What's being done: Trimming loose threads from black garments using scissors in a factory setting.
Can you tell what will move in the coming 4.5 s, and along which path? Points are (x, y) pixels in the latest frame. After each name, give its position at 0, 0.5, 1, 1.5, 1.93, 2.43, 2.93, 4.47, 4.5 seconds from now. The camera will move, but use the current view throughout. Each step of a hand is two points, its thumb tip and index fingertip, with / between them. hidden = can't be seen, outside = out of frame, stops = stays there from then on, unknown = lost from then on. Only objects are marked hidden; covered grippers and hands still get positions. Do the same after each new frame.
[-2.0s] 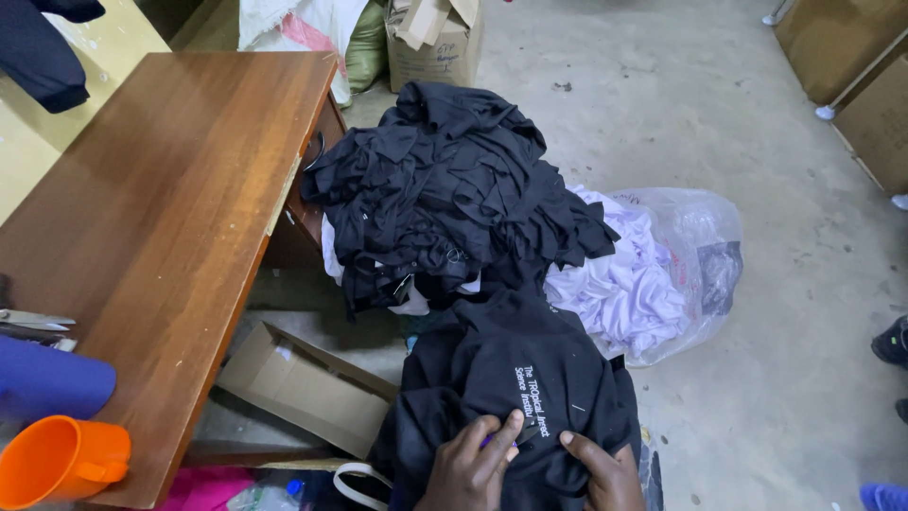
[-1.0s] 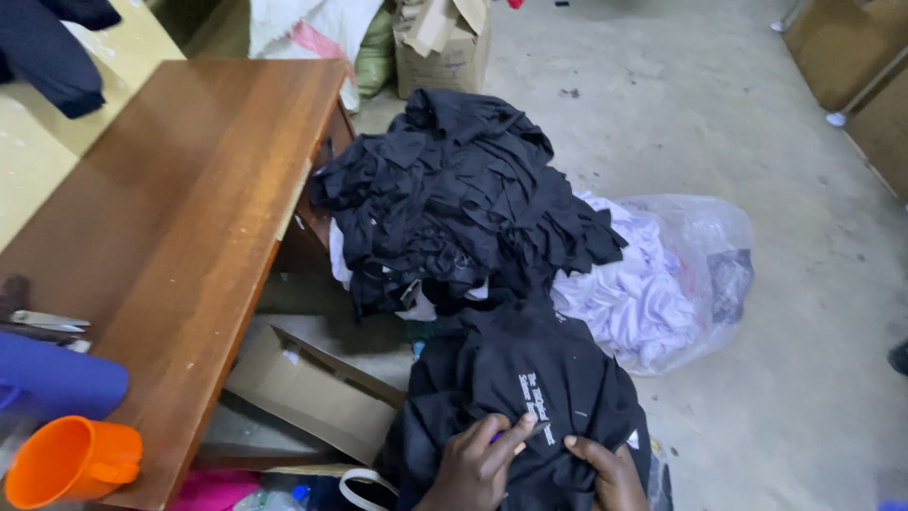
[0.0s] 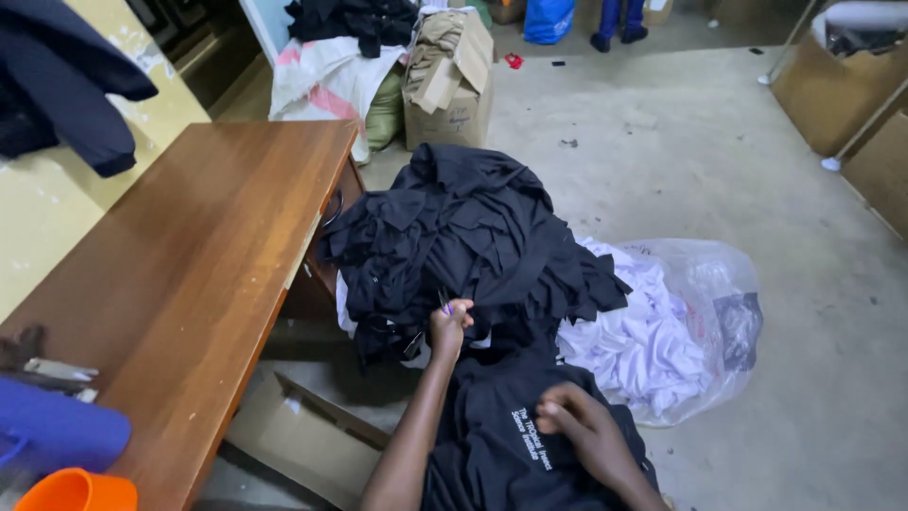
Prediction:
purple-handled thread snips: (445, 305) (454, 333) (414, 362) (375, 346) (369, 334) (407, 369) (391, 434) hidden hidden
black garment with two lines of white text: (514, 433) (508, 440) (502, 433) (476, 423) (476, 423) (476, 423) (476, 423) hidden hidden
black garment with white icipe logo: (411, 291) (410, 309) (403, 312) (400, 314) (397, 303) (396, 302) (398, 332) (497, 421) (502, 418)
left hand: (461, 308)/(471, 303) (460, 328)/(469, 328) (401, 341)/(401, 330) (373, 328)/(381, 333) (375, 321)/(372, 320) (411, 364)/(415, 360) (403, 415)/(405, 409) (477, 404)/(479, 384) (472, 401)/(473, 380)
right hand: (547, 407)/(544, 412) (516, 408)/(517, 414) (516, 407)/(515, 413) (453, 350)/(444, 347) (448, 350)/(428, 320) (450, 328)/(430, 298) (453, 346)/(430, 291) outside/(549, 488) (550, 506)/(548, 472)

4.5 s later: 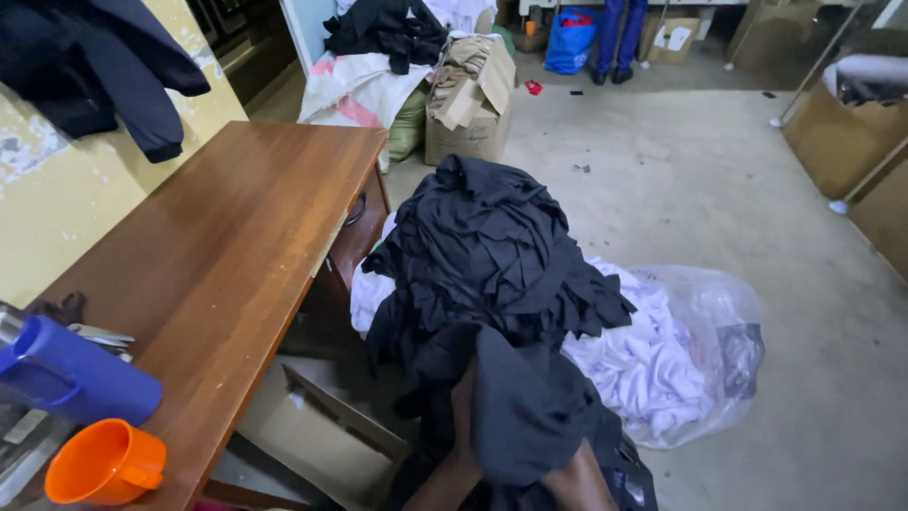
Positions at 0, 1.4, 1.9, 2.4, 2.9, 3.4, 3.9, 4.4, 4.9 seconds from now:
black garment with white icipe logo: (511, 402) (523, 437) (529, 442) stops
left hand: (483, 385)/(485, 366) (505, 503)/(514, 495) outside/(547, 502) outside/(527, 494) outside/(528, 498) outside/(535, 505) outside/(530, 500) stops
right hand: (552, 482)/(551, 452) (617, 403)/(620, 403) outside/(575, 507) (576, 496)/(571, 480) (573, 494)/(563, 480) (569, 499)/(560, 488) stops

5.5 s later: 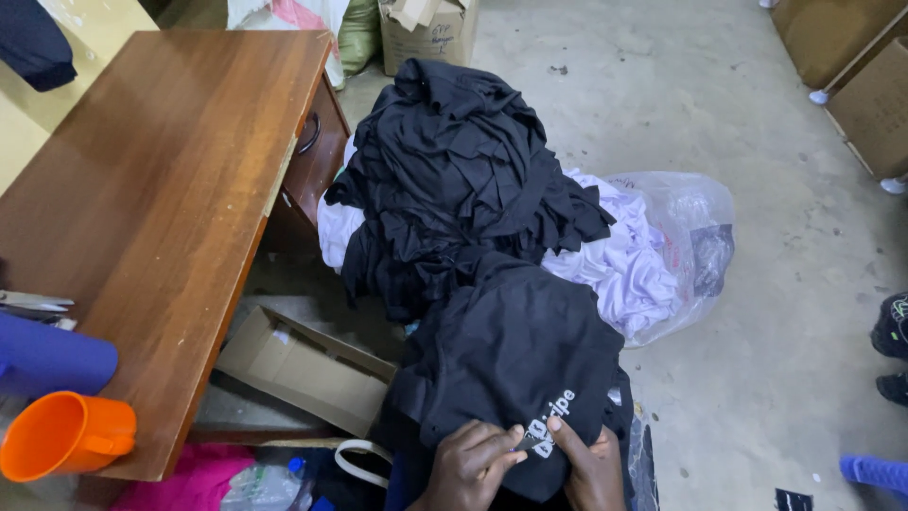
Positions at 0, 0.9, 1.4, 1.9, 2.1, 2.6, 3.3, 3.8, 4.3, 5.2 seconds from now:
purple-handled thread snips: (522, 444) (518, 441) (513, 438) (506, 459) (503, 456) (511, 454) (514, 442) (512, 444) (524, 452) (522, 449)
left hand: (523, 449)/(521, 434) (519, 440)/(514, 423) (518, 441)/(512, 419) (523, 461)/(513, 432) (520, 459)/(510, 430) (526, 457)/(512, 428) (518, 445)/(511, 427) (529, 443)/(514, 416) (537, 450)/(523, 422) (541, 447)/(527, 421)
right hand: (551, 419)/(544, 409) (551, 422)/(545, 414) (554, 421)/(546, 409) (570, 410)/(558, 391) (571, 409)/(560, 389) (568, 407)/(557, 388) (566, 410)/(555, 396) (564, 413)/(552, 402) (564, 413)/(555, 401) (582, 408)/(556, 399)

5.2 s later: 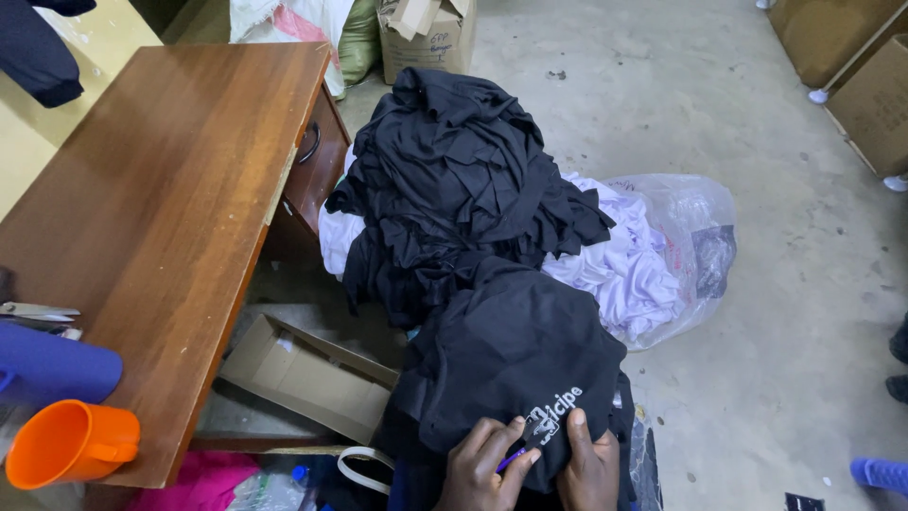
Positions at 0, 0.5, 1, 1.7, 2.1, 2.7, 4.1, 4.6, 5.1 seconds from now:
purple-handled thread snips: (518, 450) (521, 452) (520, 439) (519, 442) (524, 435) (524, 422) (531, 429) stops
left hand: (536, 448)/(522, 422) (535, 450)/(523, 424) (524, 443)/(522, 415) (529, 447)/(528, 417) (529, 440)/(529, 420) (526, 427)/(523, 406) (529, 433)/(529, 412) stops
right hand: (578, 408)/(552, 400) (579, 405)/(556, 392) (566, 406)/(548, 398) (563, 407)/(546, 403) (562, 409)/(548, 398) (560, 413)/(546, 404) (562, 415)/(545, 421) (572, 406)/(552, 395) (565, 410)/(549, 407)

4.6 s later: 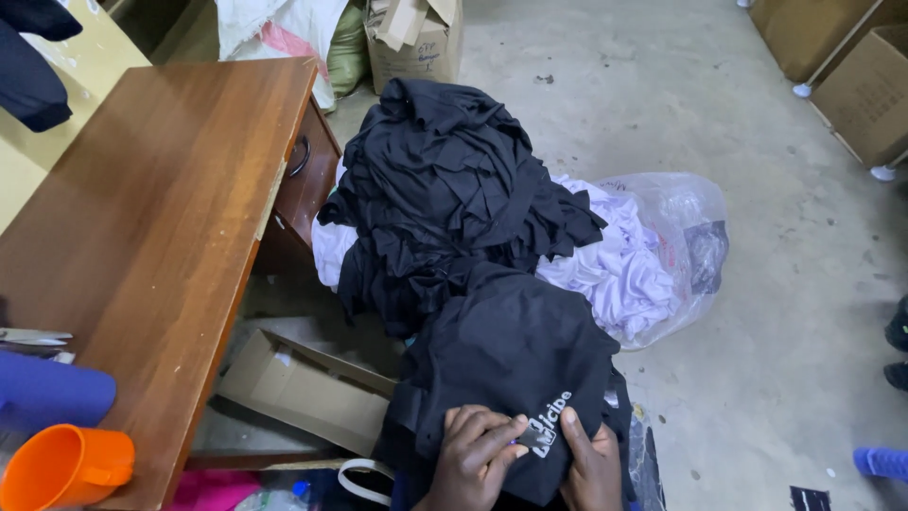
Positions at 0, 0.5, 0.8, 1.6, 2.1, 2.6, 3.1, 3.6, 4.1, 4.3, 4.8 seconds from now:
right hand: (566, 407)/(546, 396) (559, 411)/(543, 409) (558, 415)/(538, 416) (564, 408)/(545, 407) (562, 409)/(543, 400) (564, 407)/(547, 396) (562, 408)/(545, 402) (562, 408)/(544, 405) (560, 409)/(544, 409) (561, 408)/(544, 402) (565, 407)/(546, 399)

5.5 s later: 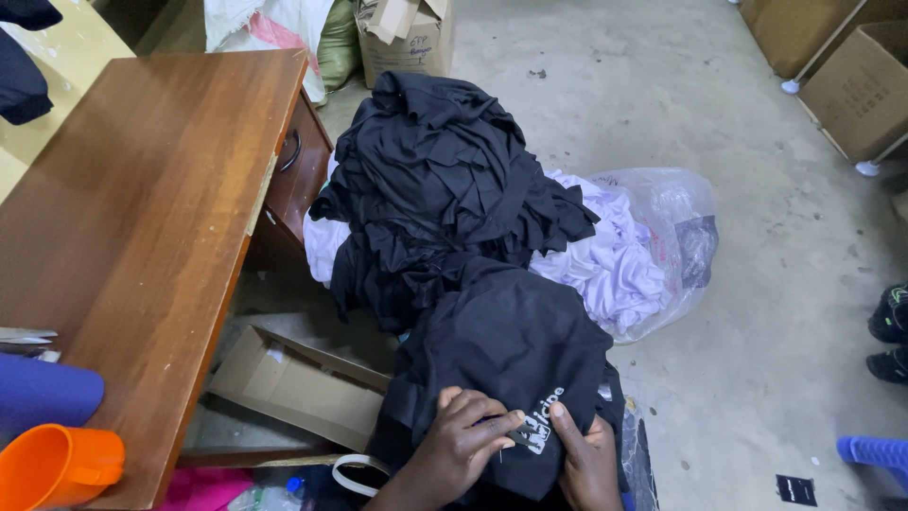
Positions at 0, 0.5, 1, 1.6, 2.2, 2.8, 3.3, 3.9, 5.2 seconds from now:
purple-handled thread snips: (516, 433) (519, 433) (526, 431) (513, 438) (517, 438) (523, 434) (504, 462) (519, 458) hidden
left hand: (511, 441)/(522, 418) (518, 440)/(521, 425) (518, 437)/(526, 423) (516, 442)/(518, 422) (520, 442)/(523, 419) (521, 439)/(522, 423) (518, 462)/(510, 435) (529, 462)/(522, 436) (450, 468)/(448, 426)
right hand: (553, 403)/(536, 403) (551, 407)/(538, 403) (547, 408)/(541, 421) (553, 404)/(538, 408) (553, 403)/(539, 402) (552, 407)/(540, 410) (557, 404)/(544, 398) (557, 400)/(547, 395) (577, 399)/(574, 397)

